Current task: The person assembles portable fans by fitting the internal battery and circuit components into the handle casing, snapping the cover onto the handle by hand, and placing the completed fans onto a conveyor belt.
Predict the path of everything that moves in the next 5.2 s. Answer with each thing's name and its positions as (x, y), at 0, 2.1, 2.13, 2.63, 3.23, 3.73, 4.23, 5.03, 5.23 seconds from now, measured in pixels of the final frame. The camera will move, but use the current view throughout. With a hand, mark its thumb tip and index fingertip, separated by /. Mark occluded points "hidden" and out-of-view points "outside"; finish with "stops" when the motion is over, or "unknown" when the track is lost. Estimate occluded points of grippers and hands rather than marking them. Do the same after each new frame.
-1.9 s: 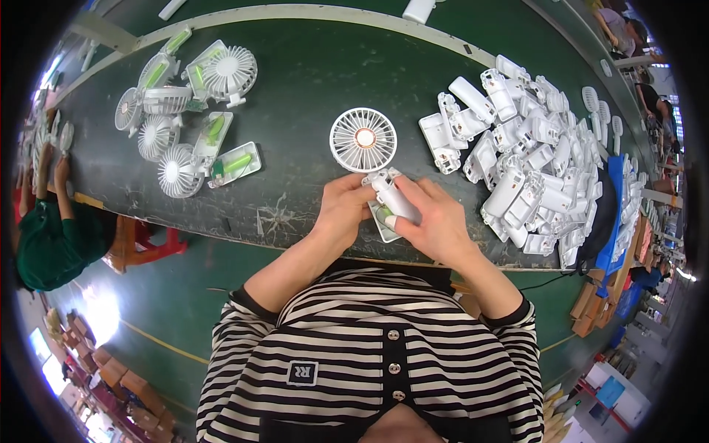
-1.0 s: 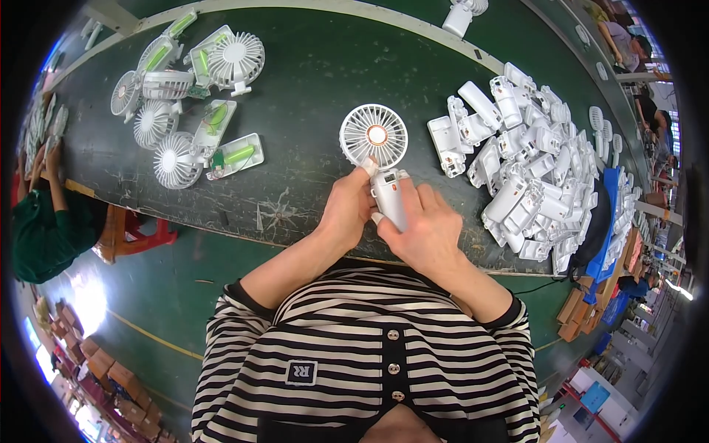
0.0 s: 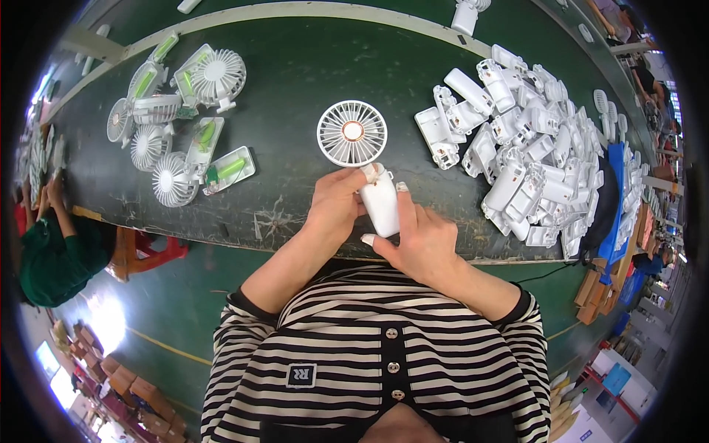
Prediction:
white handheld fan: (363, 159) outside outside (554, 54) stops
white handle cover: (380, 204) hidden hidden (561, 73) stops
white fan with open handle: (213, 76) (213, 76) (213, 76) (198, 90) (371, 115) (459, 125) (443, 112) (389, 159) (401, 159)
left hand: (373, 167)/(379, 170) (333, 186)/(337, 167) (331, 187)/(336, 168) (336, 208)/(342, 189) (339, 208)/(348, 189) (390, 196)/(413, 152) (403, 232)/(399, 181) (363, 168)/(382, 165) (372, 184)/(376, 166)
right hand: (377, 240)/(404, 189) outside outside (216, 105)/(233, 45) (423, 91)/(381, 76) (476, 119)/(445, 107) (440, 116)/(422, 92) (418, 161)/(380, 144) (426, 171)/(415, 147)

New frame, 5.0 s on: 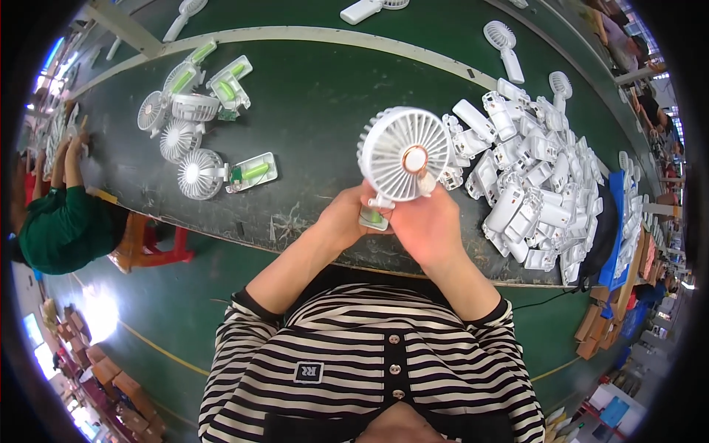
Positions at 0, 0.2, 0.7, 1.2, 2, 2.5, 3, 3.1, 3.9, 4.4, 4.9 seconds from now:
white fan with open handle: (399, 168) (411, 172) (399, 166) (387, 170) (373, 161) (388, 189) (376, 190) (377, 190) (375, 173) (376, 181) (375, 181)
left hand: (375, 182)/(392, 182) (382, 198)/(386, 183) (389, 206)/(397, 185) (384, 190)/(385, 180) (371, 175)/(377, 179) (382, 201)/(388, 207) (373, 202)/(383, 207) (372, 201)/(384, 206) (369, 185)/(381, 186) (365, 183)/(380, 188) (361, 183)/(379, 184)
right hand: (424, 173)/(392, 158) (431, 184)/(422, 164) (415, 169)/(410, 157) (404, 175)/(395, 163) (410, 198)/(419, 173) (377, 218)/(373, 201) (373, 220)/(364, 204) (373, 221)/(368, 207) (396, 216)/(394, 209) (402, 200)/(396, 191) (400, 199)/(393, 192)

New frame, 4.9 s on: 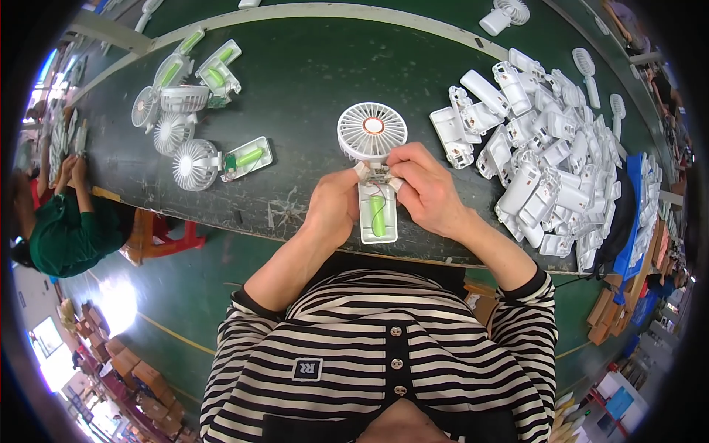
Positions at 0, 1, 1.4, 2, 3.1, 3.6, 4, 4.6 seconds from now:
white fan with open handle: (374, 162) (371, 165) (371, 166) (368, 161) (352, 146) (356, 149) (356, 147) (377, 155)
left hand: (361, 164)/(382, 164) (373, 187)/(379, 182) (371, 186)/(377, 183) (371, 178)/(379, 175) (362, 164)/(367, 158) (363, 167)/(366, 161) (364, 165)/(369, 160) (373, 176)/(376, 168)
right hand: (404, 181)/(395, 173) (394, 198)/(387, 186) (392, 199)/(393, 192) (392, 192)/(392, 181) (389, 191)/(405, 147) (397, 198)/(390, 167) (398, 199)/(389, 167) (397, 221)/(379, 205)

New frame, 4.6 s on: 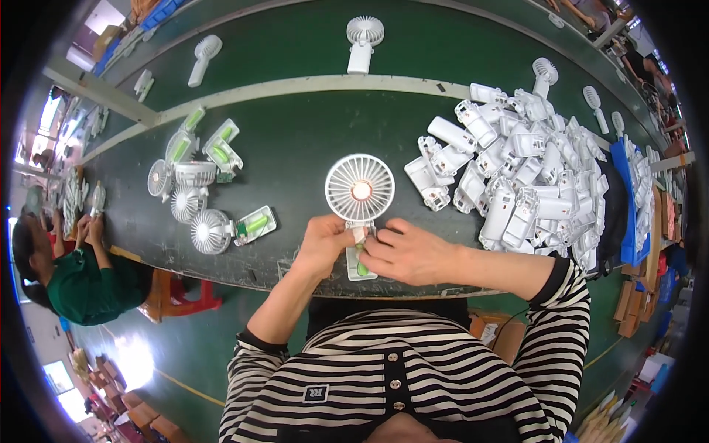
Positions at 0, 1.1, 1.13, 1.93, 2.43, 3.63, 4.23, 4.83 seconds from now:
white fan with open handle: (360, 210) (330, 26) (329, 27) (427, 71) stops
white fan with open handle: (197, 173) (197, 173) (197, 173) (201, 168) (217, 146) (428, 179) (407, 226) (389, 217)
left hand: (361, 228)/(364, 222) (328, 42)/(317, 41) (330, 40)/(316, 38) (192, 182)/(191, 148) (213, 181)/(205, 151) (360, 225)/(359, 215) (373, 235)/(379, 224) (389, 241)/(391, 233)
right hand: (386, 264)/(368, 253) (386, 248)/(380, 230) (388, 246)/(381, 229) (392, 233)/(385, 222) (368, 204)/(364, 183) (459, 177)/(460, 145) (432, 217)/(420, 179) (401, 192)/(392, 175)

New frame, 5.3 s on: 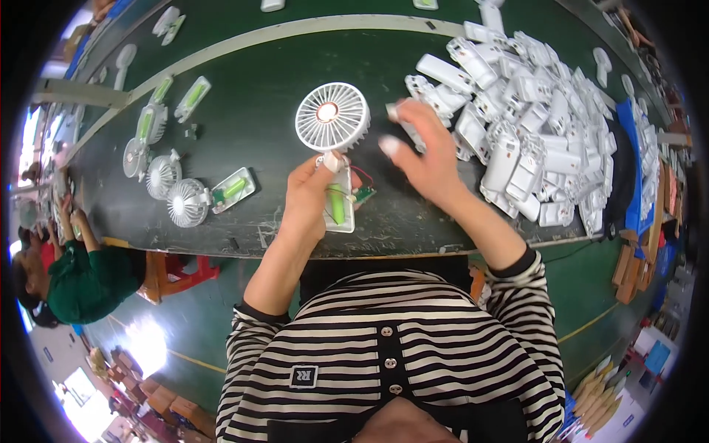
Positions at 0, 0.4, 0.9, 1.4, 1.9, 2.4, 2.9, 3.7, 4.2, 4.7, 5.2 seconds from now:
white fan with open handle: (335, 146) (332, 152) (352, 171) (351, 166) (342, 161) (342, 160) (341, 160) (342, 159) (328, 145) (330, 144) (297, 56)
left hand: (339, 156)/(351, 163) (334, 159)/(350, 157) (361, 179)/(372, 183) (357, 182)/(370, 181) (333, 163)/(357, 164) (349, 190)/(360, 171) (353, 192)/(358, 174) (351, 181)/(358, 172) (337, 158)/(355, 151) (338, 157)/(356, 149) (295, 78)/(315, 77)
right hand: (388, 147)/(391, 120) (373, 191)/(363, 174) (372, 184)/(360, 175) (372, 185)/(367, 179) (372, 187)/(367, 179) (373, 189)/(370, 181) (379, 191)/(367, 179) (379, 190)/(367, 177) (372, 197)/(373, 193) (373, 197)/(373, 193) (366, 177)/(364, 149)

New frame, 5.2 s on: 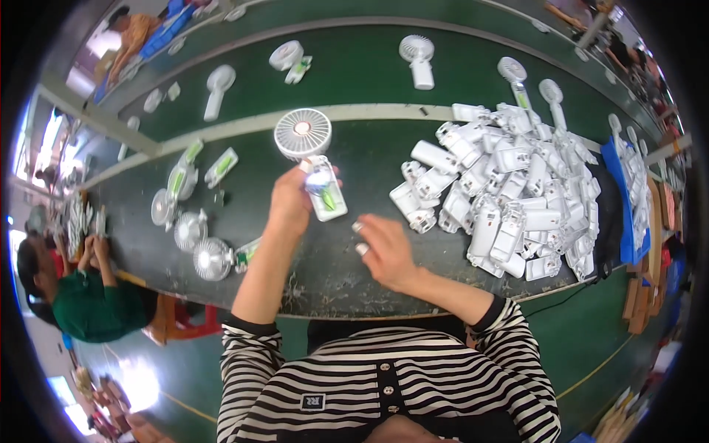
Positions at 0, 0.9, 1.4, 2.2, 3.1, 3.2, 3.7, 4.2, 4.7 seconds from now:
white fan with open handle: (310, 157) (508, 68) (542, 86) stops
white fan with open handle: (290, 60) (290, 60) (290, 60) (322, 52) (327, 186) (332, 199) (338, 197) (354, 198) (370, 231)
left hand: (307, 165)/(323, 163) (485, 68)/(486, 71) (491, 74)/(485, 77) (345, 70)/(338, 61) (295, 228)/(317, 223) (288, 232)/(316, 231) (314, 236)/(273, 217) (326, 251)/(330, 229) (363, 261)/(367, 253)
right hand: (364, 249)/(362, 226) (420, 286)/(410, 274) (422, 288)/(406, 272) (420, 273)/(413, 264) (415, 261)/(411, 253) (419, 258)/(416, 250) (358, 191)/(375, 153) (373, 194)/(382, 150) (379, 196)/(368, 180)

